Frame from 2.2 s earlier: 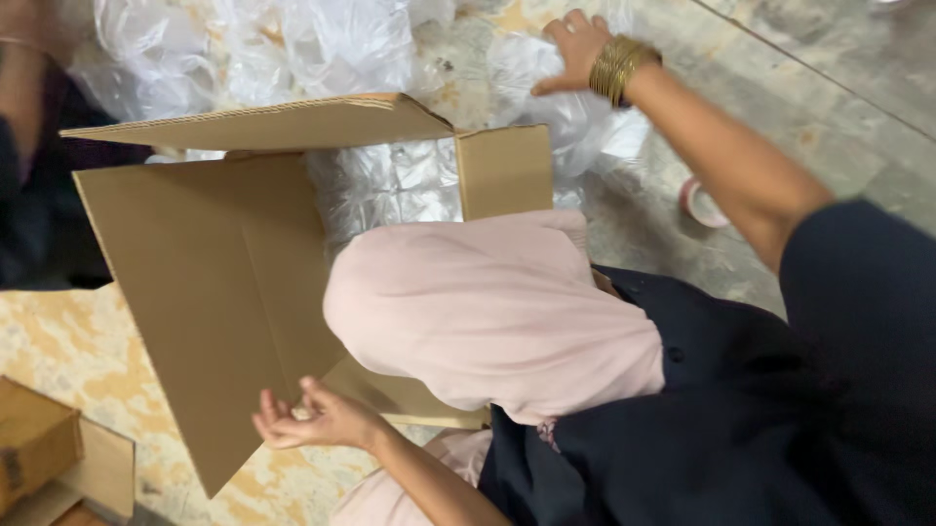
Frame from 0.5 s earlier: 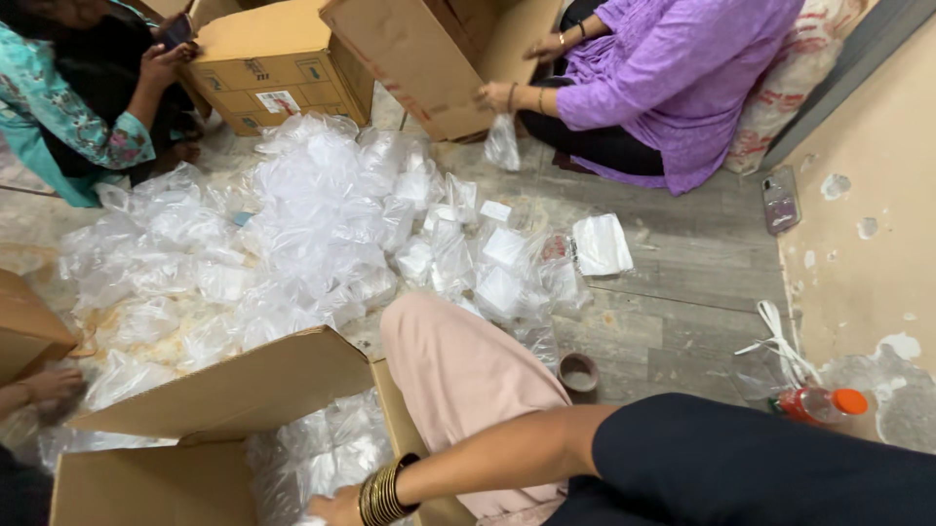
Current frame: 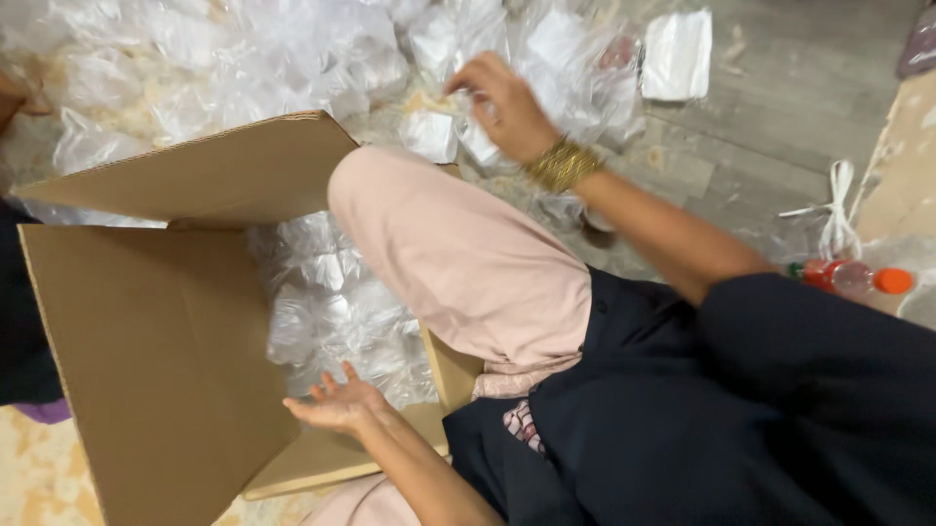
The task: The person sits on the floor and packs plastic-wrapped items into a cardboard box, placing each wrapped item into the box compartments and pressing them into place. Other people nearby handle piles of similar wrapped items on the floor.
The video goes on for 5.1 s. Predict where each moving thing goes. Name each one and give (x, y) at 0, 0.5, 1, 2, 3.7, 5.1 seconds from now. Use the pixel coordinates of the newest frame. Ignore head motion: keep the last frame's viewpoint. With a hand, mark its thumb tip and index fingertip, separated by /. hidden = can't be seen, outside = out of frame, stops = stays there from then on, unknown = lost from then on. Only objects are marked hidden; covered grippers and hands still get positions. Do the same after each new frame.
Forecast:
plastic-wrapped white item: (556, 44) (523, 81) (472, 141) hidden hidden hidden
plastic-wrapped white item: hidden hidden hidden hidden (476, 169) (312, 378)
left hand: (289, 405)/(291, 403) (282, 423)/(263, 424) (451, 244)/(366, 211) (317, 311)/(271, 314) (405, 327)/(323, 327) (279, 387)/(258, 410)

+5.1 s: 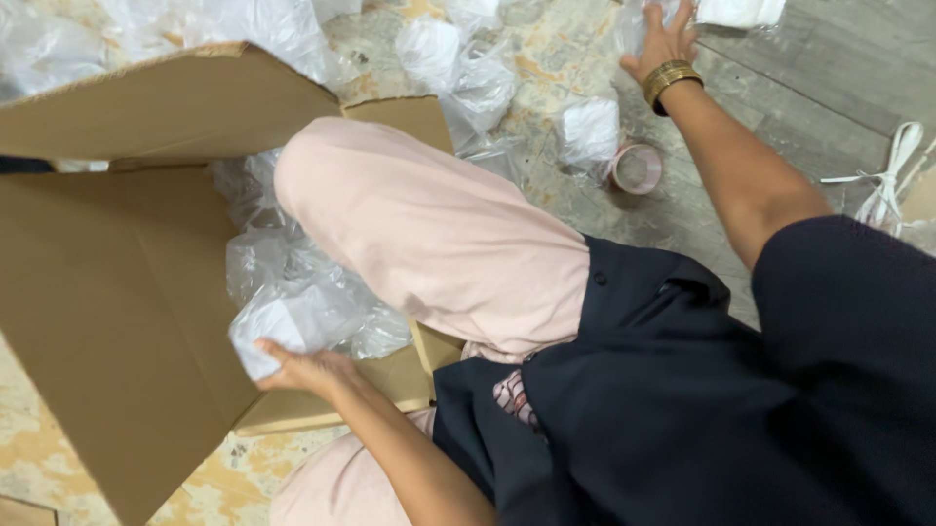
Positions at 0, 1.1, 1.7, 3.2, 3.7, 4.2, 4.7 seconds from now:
plastic-wrapped white item: (588, 133) (575, 134) (196, 352) (250, 278) hidden hidden hidden
plastic-wrapped white item: (483, 88) (483, 88) (483, 88) (498, 73) (268, 245) (181, 459) (241, 444)
plastic-wrapped white item: hidden hidden hidden hidden (508, 38) (503, 54) (460, 152)
left hand: (256, 336)/(239, 352) (285, 294)/(273, 334) (190, 381)/(161, 381) (249, 311)/(213, 318) (265, 320)/(216, 315) outside/(166, 525) (219, 497)/(217, 493)

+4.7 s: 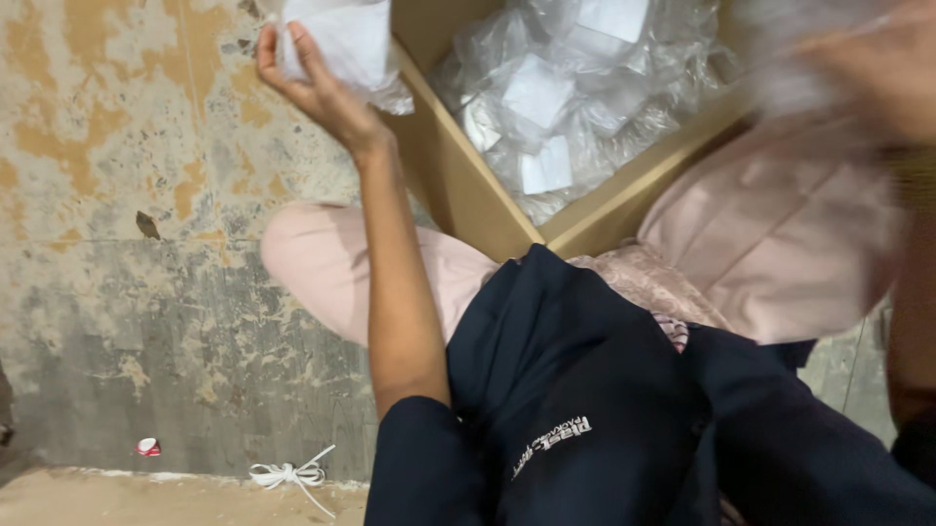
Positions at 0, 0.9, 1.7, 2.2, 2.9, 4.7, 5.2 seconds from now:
plastic-wrapped white item: (339, 44) (326, 75) (319, 67) (297, 68) (307, 41) (319, 60) (322, 67)
plastic-wrapped white item: (713, 165) (535, 161) (553, 174) hidden hidden hidden hidden
left hand: (294, 41)/(275, 34) (256, 53)/(248, 42) (260, 48)/(246, 37) (245, 69)/(235, 61) (245, 66)/(247, 42) (254, 56)/(261, 42) (257, 63)/(259, 49)

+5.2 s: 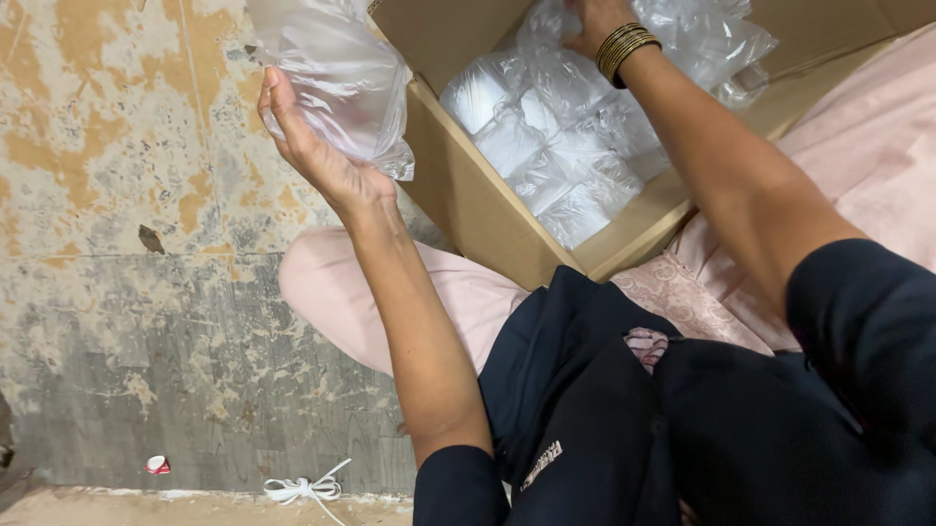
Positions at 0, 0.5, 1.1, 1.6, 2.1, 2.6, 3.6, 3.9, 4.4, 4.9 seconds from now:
plastic-wrapped white item: (339, 85) (344, 89) (350, 68) (356, 77) (365, 100) (511, 124) (509, 84) (501, 92) (467, 102) (496, 38)
left hand: (277, 86)/(276, 68) (279, 84)/(279, 67) (285, 70)/(287, 57) (295, 69)/(306, 60) (312, 97)/(310, 67) (503, 93)/(487, 74) (544, 93)/(513, 58) (517, 93)/(487, 78) (439, 148)/(436, 139) (456, 96)/(428, 94)

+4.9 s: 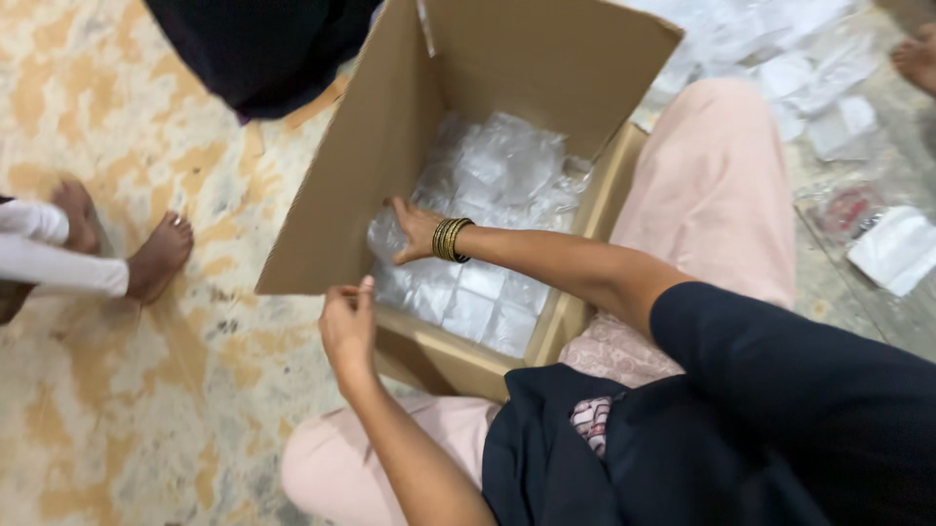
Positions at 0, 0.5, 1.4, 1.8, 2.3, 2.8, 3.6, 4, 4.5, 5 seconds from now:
plastic-wrapped white item: (390, 234) (416, 245) (418, 235) (416, 248) (392, 244) (422, 246) (439, 231) (448, 228) (449, 228) (530, 240)
left hand: (377, 287)/(360, 294) (403, 244)/(403, 219) (383, 251)/(384, 214) (404, 249)/(379, 216) (378, 255)/(385, 222) (404, 238)/(399, 209) (410, 232)/(408, 207) (410, 224)/(409, 201) (419, 226)/(411, 203) (381, 239)/(373, 260)
right hand: (389, 267)/(380, 196) (442, 239)/(439, 198) (452, 209)/(434, 181) (439, 228)/(433, 194) (425, 219)/(417, 193) (434, 252)/(429, 207) (451, 247)/(427, 195) (460, 245)/(435, 193) (462, 248)/(436, 199) (534, 261)/(504, 220)

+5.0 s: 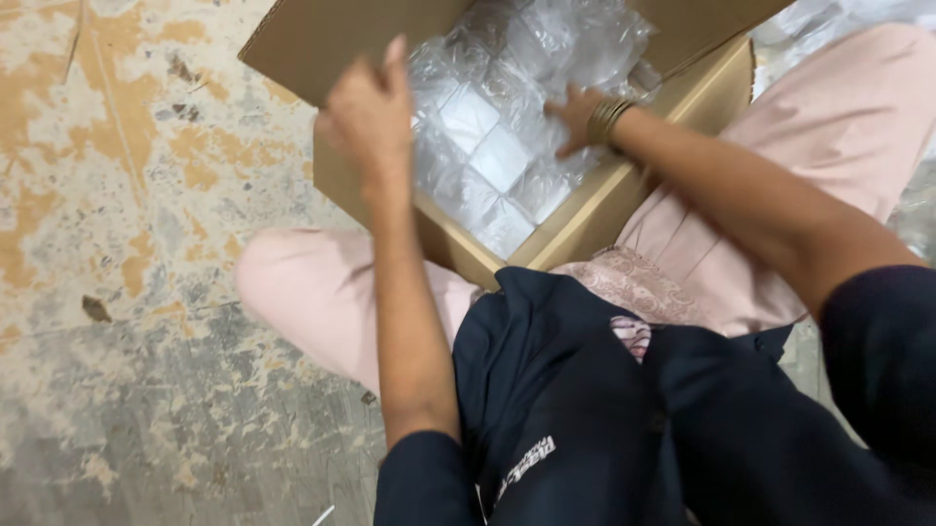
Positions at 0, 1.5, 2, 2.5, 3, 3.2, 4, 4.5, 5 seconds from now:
plastic-wrapped clear item: hidden hidden (498, 34) (361, 84) (350, 90) (383, 80) (471, 42) (469, 64) (477, 68)
plastic-wrapped white item: hidden hidden hidden hidden (553, 33) (498, 132) hidden hidden hidden
left hand: (401, 63)/(381, 89) (376, 116)/(314, 116) (365, 94)/(304, 101) (338, 99)/(349, 60) (303, 95)/(322, 49) (351, 83)/(382, 45) (433, 69)/(470, 44) (470, 65)/(460, 29) (462, 65)/(449, 37)

